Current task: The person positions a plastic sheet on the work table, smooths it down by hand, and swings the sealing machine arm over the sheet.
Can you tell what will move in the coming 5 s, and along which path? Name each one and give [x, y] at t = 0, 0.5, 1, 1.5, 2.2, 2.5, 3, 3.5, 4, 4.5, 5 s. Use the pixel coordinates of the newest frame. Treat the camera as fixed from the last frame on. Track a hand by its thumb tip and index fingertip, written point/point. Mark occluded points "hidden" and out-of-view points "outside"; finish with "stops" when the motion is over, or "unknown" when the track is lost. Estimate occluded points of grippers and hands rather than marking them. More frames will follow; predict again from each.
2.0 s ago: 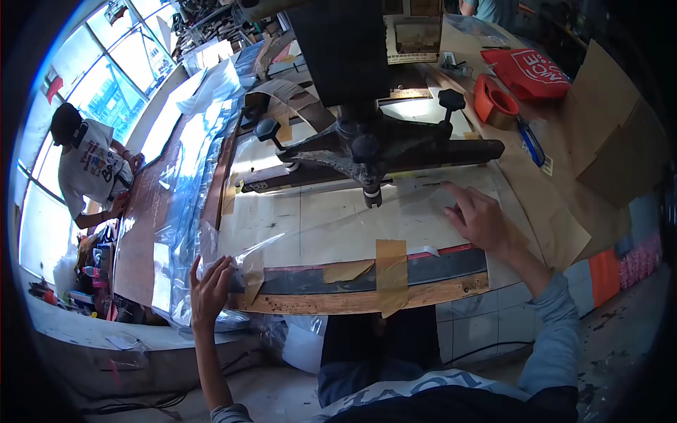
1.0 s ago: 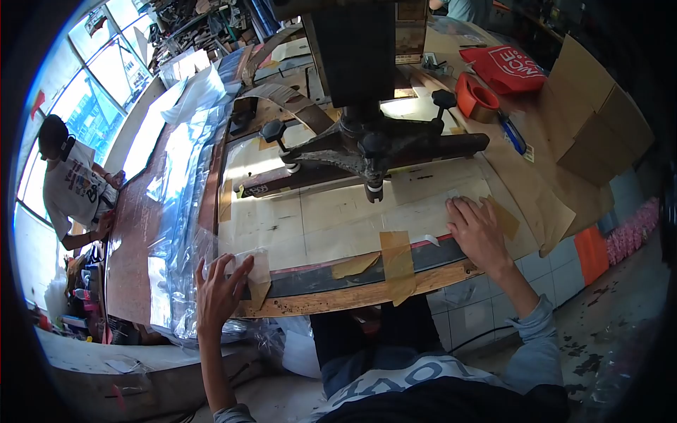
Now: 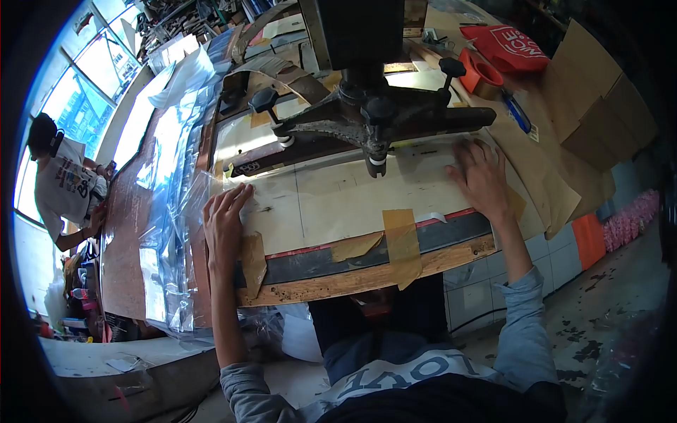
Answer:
clear plastic sheet: [344, 174] [341, 174] [335, 172] [335, 169] [338, 172] [333, 171] [331, 172] [332, 176] [331, 177] [345, 200] [359, 220]
left hand: [234, 208]/[248, 187] [237, 205]/[245, 186] [239, 207]/[242, 183] [235, 201]/[241, 184] [222, 203]/[229, 185] [213, 203]/[220, 187] [210, 205]/[217, 187] [211, 209]/[214, 196] [212, 210]/[214, 194] [223, 234]/[227, 211] [224, 249]/[227, 225]
right hand: [447, 168]/[461, 144] [449, 166]/[461, 146] [453, 170]/[459, 145] [453, 170]/[457, 145] [446, 176]/[452, 149] [435, 181]/[441, 150] [432, 181]/[437, 150] [432, 188]/[439, 163] [437, 184]/[440, 161] [451, 202]/[464, 181] [459, 225]/[474, 199]

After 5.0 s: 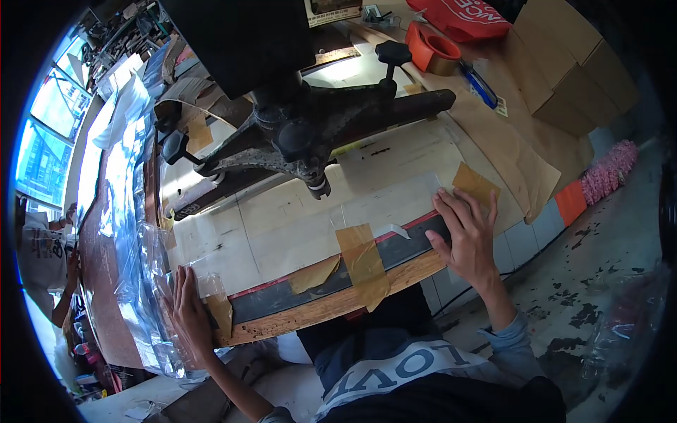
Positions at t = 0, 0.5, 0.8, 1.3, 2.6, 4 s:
clear plastic sheet: [312, 245] [306, 238] [308, 238] [310, 238] [280, 195] [260, 208]
right hand: [425, 233]/[439, 199] [431, 189]/[430, 169] [435, 188]/[437, 179] [439, 192]/[444, 189] [422, 168]/[404, 147] [428, 167]/[400, 143]

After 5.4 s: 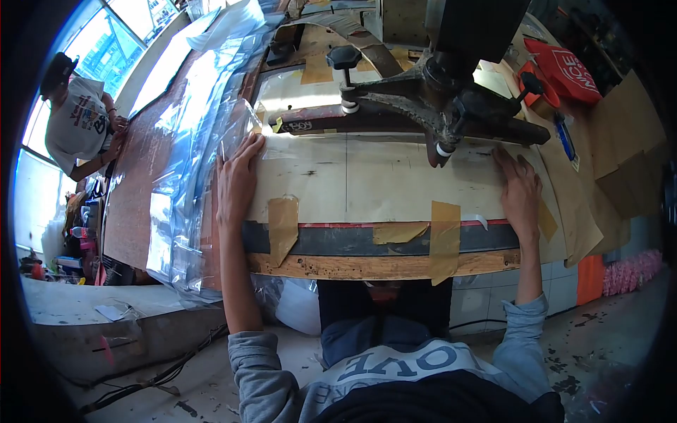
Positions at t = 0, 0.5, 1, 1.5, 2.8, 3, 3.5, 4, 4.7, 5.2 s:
clear plastic sheet: [370, 150] [373, 149] [376, 151] [375, 147] [375, 146] [375, 144] [378, 142] [388, 141] stops
left hand: [253, 153]/[261, 139] [247, 160]/[259, 140] [244, 168]/[256, 147] [240, 161]/[255, 141] [390, 171]/[391, 136] [391, 173]/[400, 137] [402, 172]/[407, 142] [412, 171]/[415, 145] [287, 182]/[278, 149] [285, 180]/[277, 153]

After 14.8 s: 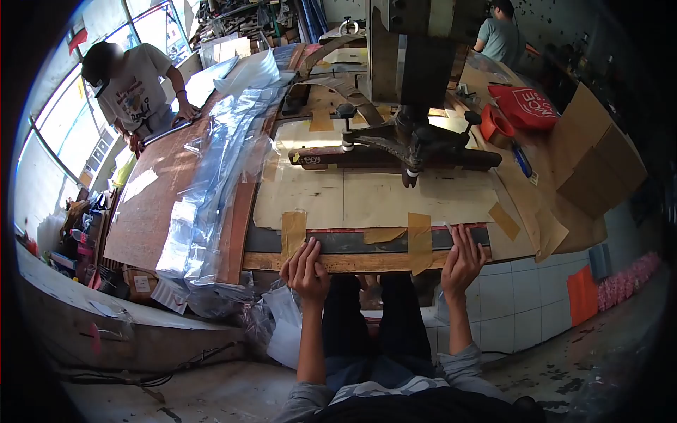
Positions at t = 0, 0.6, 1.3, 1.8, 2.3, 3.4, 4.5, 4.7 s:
left hand: [317, 260]/[317, 243] [377, 253]/[374, 230] [372, 252]/[373, 230] stops
right hand: [456, 246]/[455, 229] [418, 251]/[425, 231] [423, 252]/[422, 231] stops

